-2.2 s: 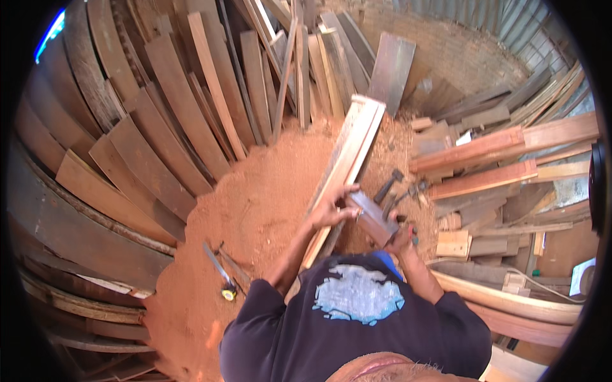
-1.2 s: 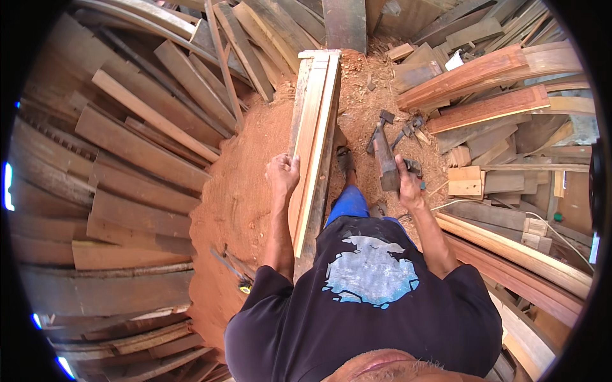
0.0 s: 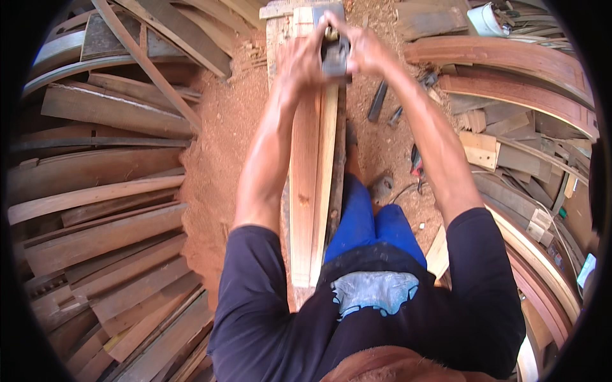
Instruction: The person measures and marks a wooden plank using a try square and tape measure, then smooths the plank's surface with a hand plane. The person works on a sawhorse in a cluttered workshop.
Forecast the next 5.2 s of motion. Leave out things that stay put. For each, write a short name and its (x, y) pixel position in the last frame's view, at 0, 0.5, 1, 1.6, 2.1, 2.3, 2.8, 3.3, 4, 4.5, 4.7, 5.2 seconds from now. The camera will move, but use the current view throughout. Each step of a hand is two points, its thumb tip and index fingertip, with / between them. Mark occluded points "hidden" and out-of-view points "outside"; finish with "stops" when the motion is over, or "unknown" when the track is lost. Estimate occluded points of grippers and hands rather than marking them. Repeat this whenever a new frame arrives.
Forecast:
dark wooden hand plane: (334, 48) (329, 104) (331, 52) (334, 29) (327, 74) (323, 96) (323, 100) (325, 67) (416, 139) (416, 214) (418, 225) (397, 238)
pale and reddish wooden plank: (314, 148) (314, 148) (314, 148) (314, 148) (314, 148) (314, 148) (314, 148) (314, 148) (314, 148) (292, 163) (293, 172) (307, 188)
left hand: (341, 80)/(321, 44) (348, 136)/(318, 71) (350, 85)/(317, 32) (350, 52)/(320, 5) (345, 111)/(315, 50) (340, 123)/(313, 61) (337, 121)/(313, 70) (340, 95)/(314, 35) (287, 192)/(238, 181) (312, 250)/(272, 222) (311, 254)/(271, 220) (326, 239)/(287, 223)
right hand: (332, 66)/(321, 24) (335, 123)/(328, 74) (337, 74)/(320, 24) (342, 46)/(324, 11) (334, 99)/(320, 48) (338, 113)/(319, 61) (336, 114)/(323, 63) (340, 89)/(322, 36) (417, 126)/(411, 142) (421, 207)/(417, 215) (421, 218)/(419, 227) (400, 234)/(400, 236)

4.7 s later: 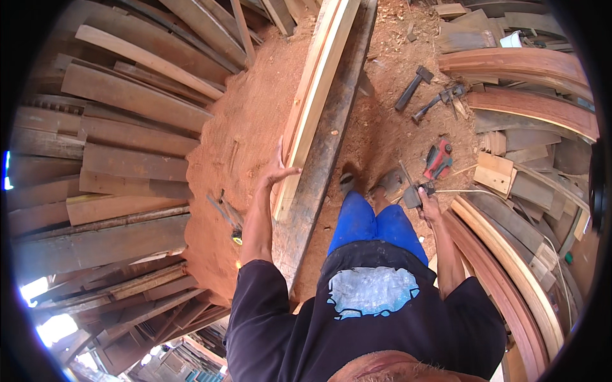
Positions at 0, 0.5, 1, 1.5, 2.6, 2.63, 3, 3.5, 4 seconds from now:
dark wooden hand plane: (416, 195) (398, 188) (333, 153) (341, 128) (309, 212) (316, 196) (393, 121) (407, 189) (428, 143)
pale and reddish wooden plank: (314, 97) (320, 110) (311, 136) (311, 136) (311, 136) (311, 136) (311, 136) (324, 100) (315, 101)
left hand: (302, 173)/(280, 136) (321, 170)/(292, 139) (293, 234)/(287, 212) (324, 174)/(312, 134) (301, 224)/(299, 191) (306, 211)/(303, 178) (306, 151)/(278, 125) (311, 189)/(282, 164) (298, 199)/(275, 158)
right hand: (420, 185)/(416, 199) (395, 187)/(395, 196) (321, 186)/(324, 157) (320, 168)/(321, 137) (301, 222)/(310, 188) (306, 209)/(314, 172) (373, 142)/(379, 143) (409, 193)/(401, 199) (431, 138)/(426, 149)

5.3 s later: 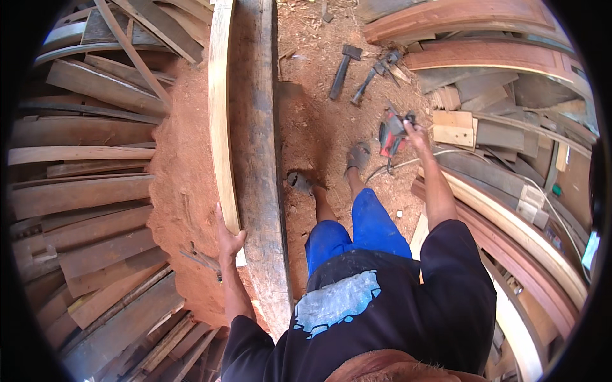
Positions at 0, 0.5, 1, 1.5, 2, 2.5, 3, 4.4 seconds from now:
dark wooden hand plane: (402, 124) (425, 104) (423, 99) (417, 104) stops
pale and reddish wooden plank: (220, 119) (218, 112) (223, 112) (249, 112) (291, 171) (299, 192) (299, 191) (268, 183)
left hand: (243, 230)/(217, 203) (244, 229)/(217, 205) (250, 227)/(222, 206) (255, 225)/(232, 201) (278, 270)/(260, 256) (282, 293)/(269, 295) (281, 290)/(265, 294) (265, 225)/(249, 225)
right hand: (404, 120)/(405, 131) (429, 99)/(430, 111) (427, 108)/(436, 106) (350, 127)/(356, 114) (260, 199)/(228, 186) (269, 221)/(242, 219) (269, 225)/(244, 221) (374, 171)/(376, 164)

